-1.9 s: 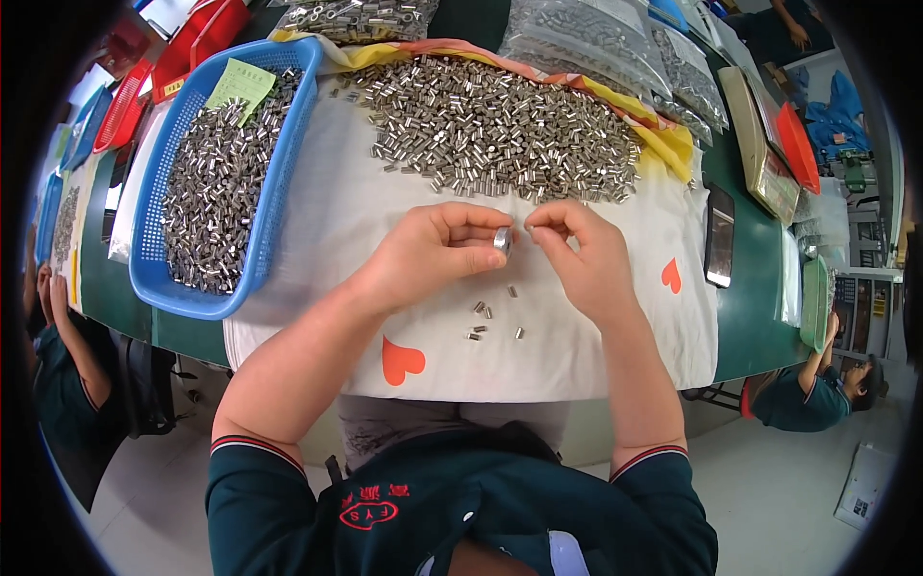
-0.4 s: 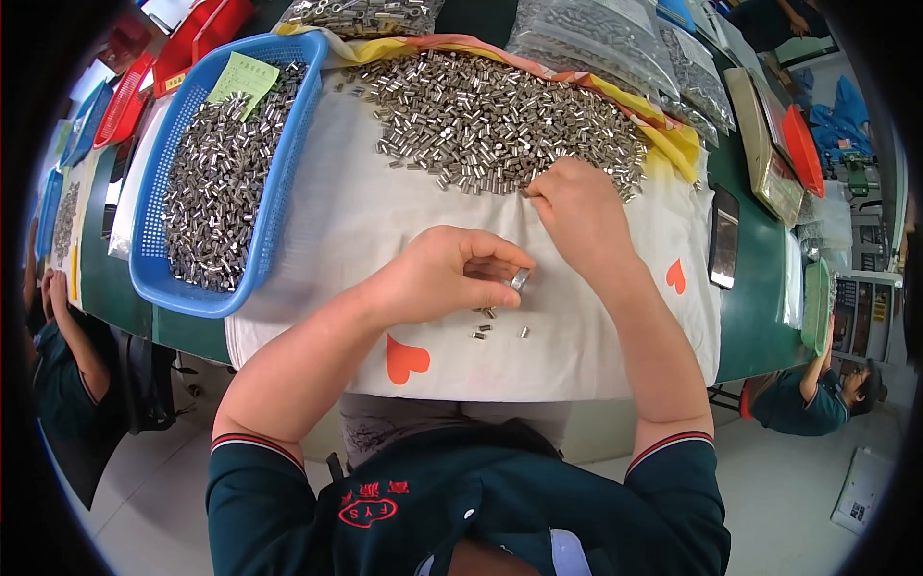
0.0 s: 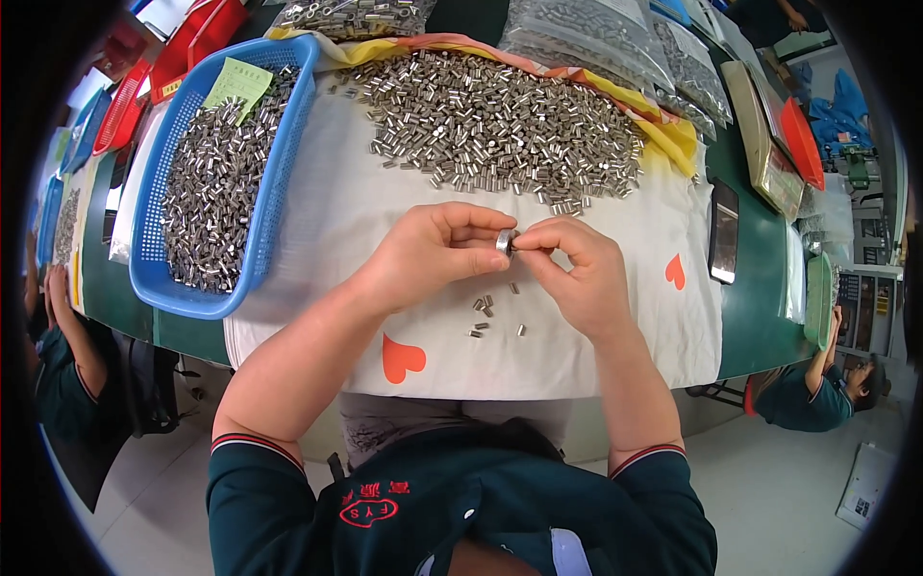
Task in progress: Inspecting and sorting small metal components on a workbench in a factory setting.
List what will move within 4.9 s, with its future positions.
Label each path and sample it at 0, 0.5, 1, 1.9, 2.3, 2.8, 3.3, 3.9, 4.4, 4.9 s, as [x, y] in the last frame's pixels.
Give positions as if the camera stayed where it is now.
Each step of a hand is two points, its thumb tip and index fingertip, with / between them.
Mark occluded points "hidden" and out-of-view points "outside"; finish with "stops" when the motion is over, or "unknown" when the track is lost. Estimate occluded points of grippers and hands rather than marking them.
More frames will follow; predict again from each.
round metal ring gauge: [505, 242] [508, 259] [511, 266] [505, 246] [512, 266] [505, 251] [503, 242] [517, 285] [506, 241] [502, 244]
small metal cylinder: hidden hidden hidden hidden hidden [527, 215] [510, 246] hidden hidden hidden
small metal cylinder: hidden hidden hidden hidden hidden hidden hidden [521, 183] [516, 245] [509, 249]
left hand: [499, 259]/[508, 226] [506, 277]/[514, 243] [505, 291]/[516, 260] [497, 266]/[506, 231] [506, 283]/[514, 251] [504, 274]/[515, 242] [500, 262]/[503, 229] [510, 303]/[521, 270] [501, 262]/[509, 226] [499, 262]/[507, 229]
right hand: [525, 252]/[527, 243] [529, 262]/[535, 253] [528, 211]/[531, 208] [522, 263]/[526, 256] [532, 266]/[534, 253] [539, 218]/[541, 217] [522, 254]/[523, 249] [532, 195]/[531, 185] [528, 250]/[527, 239] [521, 258]/[527, 254]

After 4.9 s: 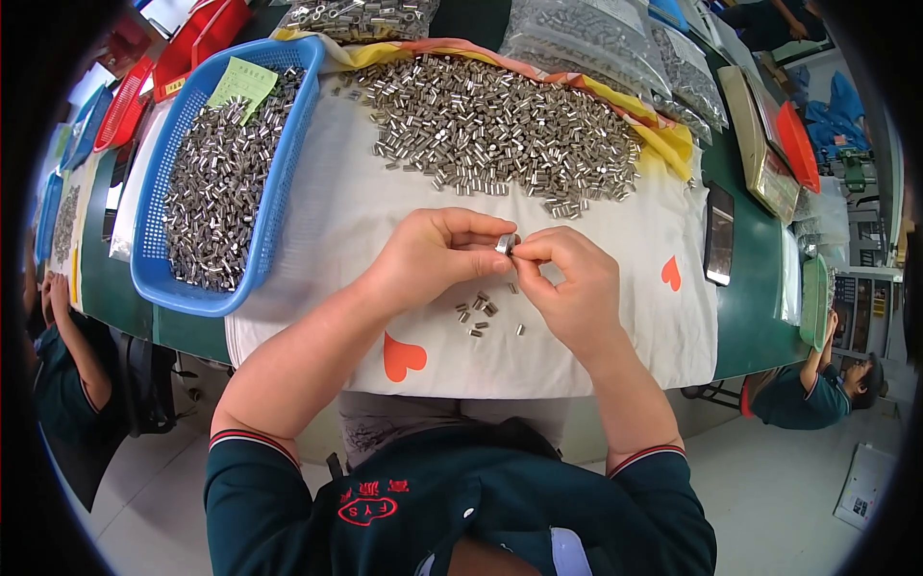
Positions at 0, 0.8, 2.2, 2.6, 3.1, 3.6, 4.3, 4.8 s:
round metal ring gauge: [505, 245] [514, 269] [512, 260] [515, 277] [510, 250] [510, 250] [518, 277] [511, 249]
small metal cylinder: hidden [548, 212] [521, 262] hidden hidden hidden hidden hidden
small metal cylinder: hidden hidden hidden [556, 211] [518, 255] [517, 257] hidden hidden
small metal cylinder: hidden hidden hidden hidden hidden hidden [547, 208] [518, 253]
left hand: [501, 262]/[509, 230] [504, 291]/[519, 262] [509, 278]/[518, 249] [511, 298]/[522, 266] [506, 269]/[515, 237] [506, 269]/[515, 236] [508, 295]/[523, 264] [507, 267]/[515, 236]
right hand: [524, 259]/[529, 255] [551, 219]/[554, 212] [533, 268]/[534, 259] [562, 220]/[567, 214] [532, 261]/[534, 255] [527, 267]/[533, 256] [558, 211]/[558, 204] [528, 263]/[526, 252]

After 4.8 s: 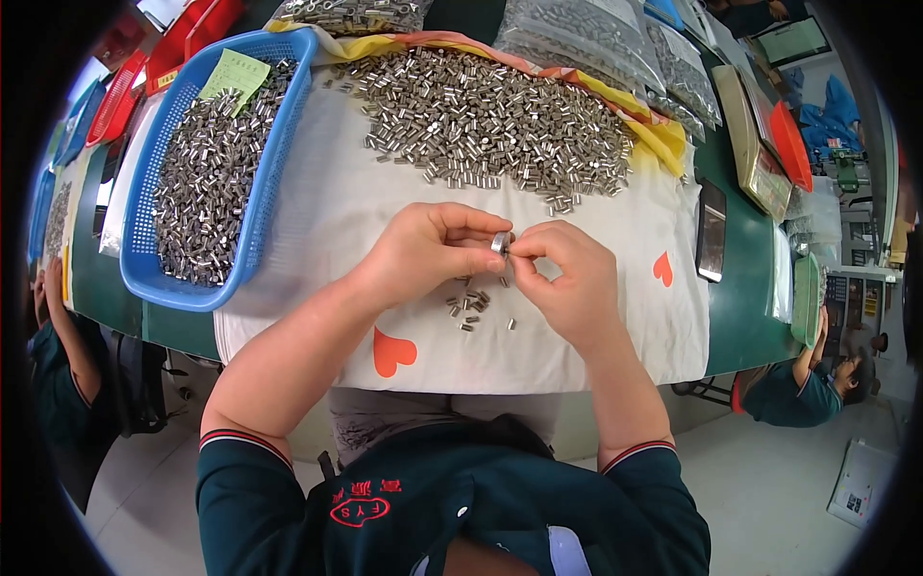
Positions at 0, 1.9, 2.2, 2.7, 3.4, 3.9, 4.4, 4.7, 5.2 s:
round metal ring gauge: [500, 243] [497, 245] [504, 264] [507, 280] [508, 249] [497, 240] [503, 246] [511, 275] [501, 242]
small metal cylinder: hidden hidden hidden hidden [547, 206] [506, 243] [512, 252] hidden hidden
small metal cylinder: hidden hidden hidden hidden hidden hidden hidden [568, 204] [524, 218]
left hand: [496, 261]/[505, 230] [495, 269]/[501, 237] [500, 281]/[507, 249] [502, 304]/[512, 270] [497, 276]/[513, 239] [493, 259]/[502, 224] [500, 264]/[507, 233] [504, 292]/[513, 258] [499, 264]/[509, 233]
right hand: [518, 258]/[516, 246] [517, 262]/[519, 255] [517, 268]/[524, 249] [557, 204]/[553, 198] [552, 214]/[550, 211] [518, 252]/[517, 242] [523, 256]/[526, 244] [565, 214]/[563, 207] [537, 219]/[539, 212]

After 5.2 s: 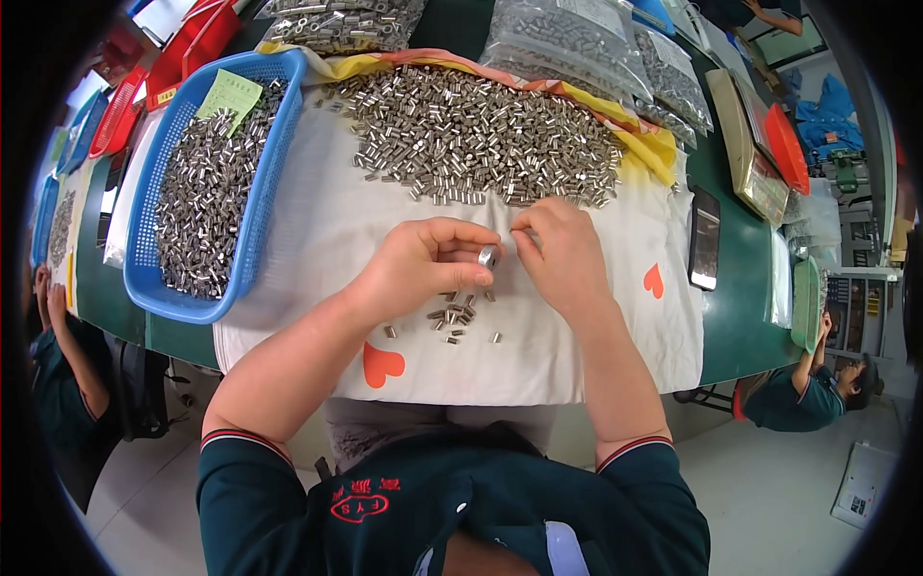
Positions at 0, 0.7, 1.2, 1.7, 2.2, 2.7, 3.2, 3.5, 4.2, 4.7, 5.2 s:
round metal ring gauge: [487, 256] [485, 249] [492, 276] [484, 251] [483, 249] [488, 267] [497, 288] [486, 253] [486, 265] [488, 263] [482, 253]
small metal cylinder: [512, 232] [491, 254] hidden hidden hidden hidden hidden hidden hidden hidden hidden
small metal cylinder: hidden hidden [551, 222] [518, 238] [490, 255] [496, 268] hidden hidden hidden hidden hidden
small metal cylinder: hidden hidden hidden hidden hidden hidden [522, 205] [516, 232] [494, 266] hidden hidden
left hand: [485, 279]/[496, 247] [484, 267]/[486, 234] [487, 295]/[495, 261] [479, 273]/[489, 239] [480, 270]/[484, 236] [486, 286]/[494, 254] [491, 310]/[500, 277] [483, 272]/[492, 242] [486, 283]/[494, 253] [486, 288]/[494, 257] [476, 271]/[483, 240]
right hand: [524, 232]/[526, 226] [501, 259]/[503, 255] [558, 233]/[560, 223] [526, 247]/[525, 242] [505, 260]/[506, 259] [504, 270]/[504, 256] [533, 212]/[532, 210] [523, 241]/[522, 237] [511, 268]/[509, 254] [523, 237]/[519, 230] [500, 262]/[501, 258]

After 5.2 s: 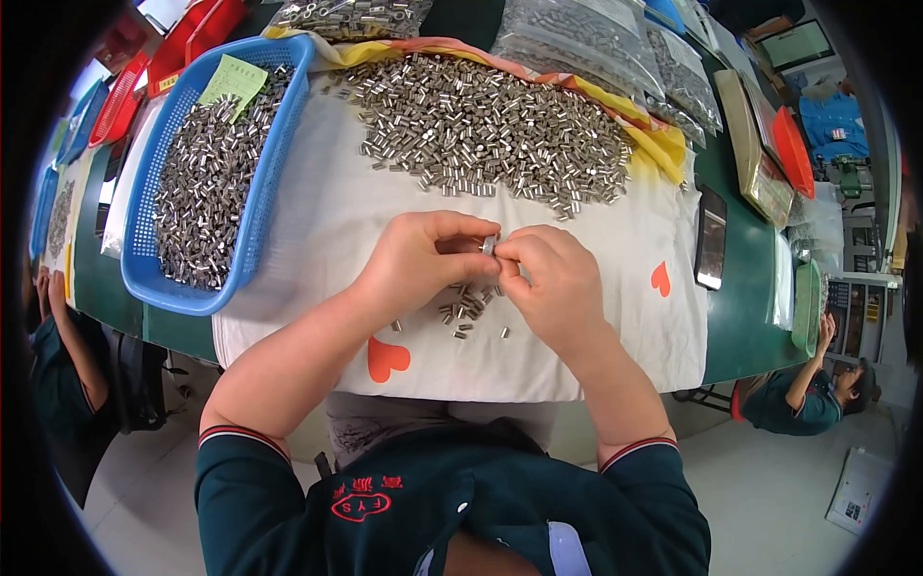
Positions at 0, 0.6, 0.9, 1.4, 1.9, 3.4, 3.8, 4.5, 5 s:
round metal ring gauge: [489, 246] [498, 284] [494, 263] [491, 242] [495, 272] [486, 238] [493, 257] [490, 248] [485, 244]
small metal cylinder: hidden [513, 190] [512, 199] [498, 247] hidden hidden hidden hidden hidden
left hand: [483, 264]/[490, 233] [495, 306]/[506, 273] [493, 288]/[502, 257] [486, 264]/[493, 231] [495, 293]/[501, 260] [484, 257]/[489, 227] [489, 277]/[497, 243] [485, 265]/[493, 229] [485, 267]/[492, 232]
right hand: [508, 256]/[509, 251] [530, 198]/[525, 190] [527, 206]/[525, 200] [511, 255]/[510, 247] [517, 268]/[522, 257] [505, 251]/[507, 245] [521, 253]/[520, 239] [525, 253]/[523, 246] [509, 258]/[511, 244]

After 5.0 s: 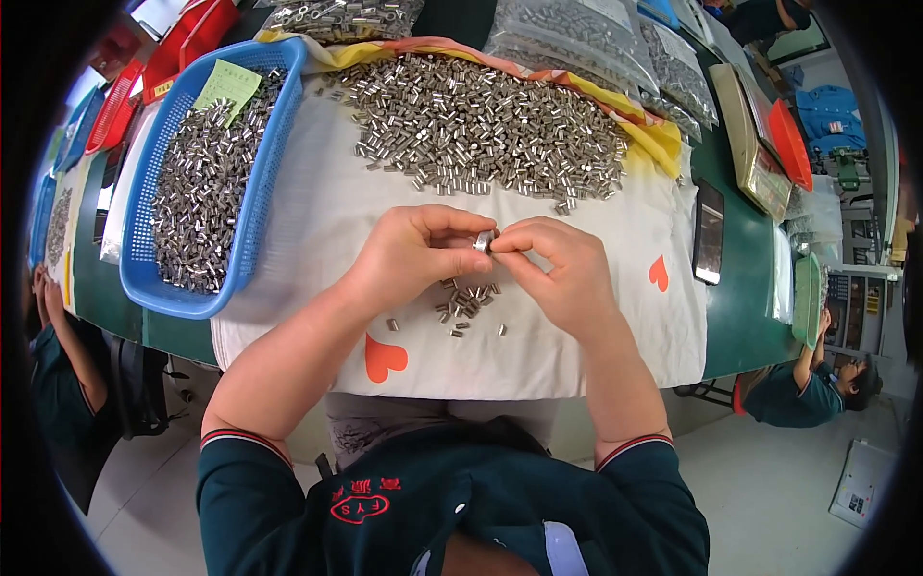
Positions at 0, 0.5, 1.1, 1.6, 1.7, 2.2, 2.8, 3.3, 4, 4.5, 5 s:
round metal ring gauge: [483, 242] [495, 275] [486, 236] [485, 241] [483, 240] [499, 285] [484, 236] [485, 240] [494, 273] [488, 242] [488, 254]
small metal cylinder: hidden [557, 205] [530, 223] [493, 247] [490, 246] hidden hidden hidden hidden hidden hidden
small metal cylinder: hidden hidden hidden hidden hidden [543, 193] [500, 233] [492, 246] hidden hidden hidden
small metal cylinder: hidden hidden hidden hidden hidden hidden hidden hidden [542, 198] [497, 246] [497, 256]
left hand: [483, 265]/[490, 230] [485, 295]/[498, 263] [481, 256]/[488, 222] [483, 263]/[488, 228] [482, 261]/[487, 227] [495, 307]/[504, 273] [479, 257]/[488, 222] [484, 264]/[490, 228] [491, 295]/[500, 264] [481, 262]/[490, 226] [484, 272]/[492, 237]
right hand: [507, 255]/[509, 241] [565, 213]/[565, 205] [537, 229]/[536, 222] [506, 253]/[505, 245] [506, 253]/[506, 244] [550, 202]/[551, 192] [519, 238]/[516, 229] [506, 255]/[508, 243] [552, 204]/[551, 200] [508, 254]/[506, 245] [508, 259]/[511, 246]

